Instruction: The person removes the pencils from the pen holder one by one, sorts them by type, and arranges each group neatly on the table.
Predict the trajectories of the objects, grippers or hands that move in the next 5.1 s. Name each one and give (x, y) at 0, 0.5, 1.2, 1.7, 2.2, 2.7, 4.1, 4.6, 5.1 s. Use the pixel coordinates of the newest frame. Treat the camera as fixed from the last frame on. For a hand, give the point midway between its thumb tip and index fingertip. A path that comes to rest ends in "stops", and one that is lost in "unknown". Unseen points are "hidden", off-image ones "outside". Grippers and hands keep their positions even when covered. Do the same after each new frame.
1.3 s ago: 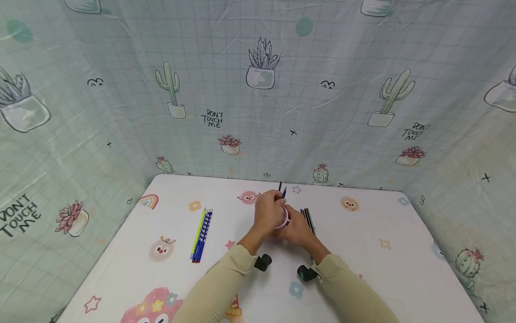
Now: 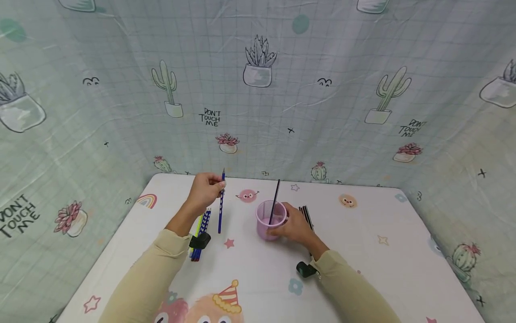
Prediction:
blue pencil with white dots: (222, 202) (210, 218) (208, 228) (205, 233) stops
left hand: (223, 182) (212, 200) (210, 211) (207, 218) (204, 219) (211, 215) (267, 214) stops
right hand: (269, 221) (269, 221) (268, 221) (268, 221) (269, 221) (268, 221) (271, 219) (279, 192) (274, 184)

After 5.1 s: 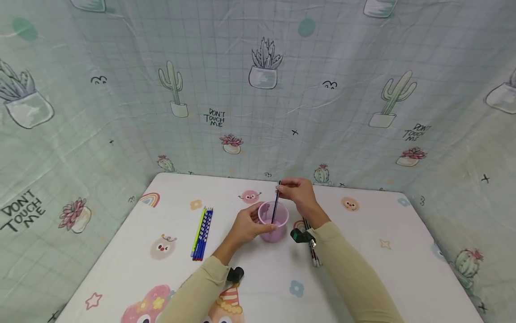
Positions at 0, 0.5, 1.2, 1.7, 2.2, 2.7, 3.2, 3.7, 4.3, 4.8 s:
black striped pencil: (276, 205) (280, 199) (285, 194) (294, 185) (310, 189) (326, 208) (326, 226) (324, 233) (322, 235) (319, 236)
right hand: (277, 185) (282, 177) (290, 168) (303, 161) (316, 162) (322, 179) (319, 196) (318, 205) (313, 210) (312, 210)

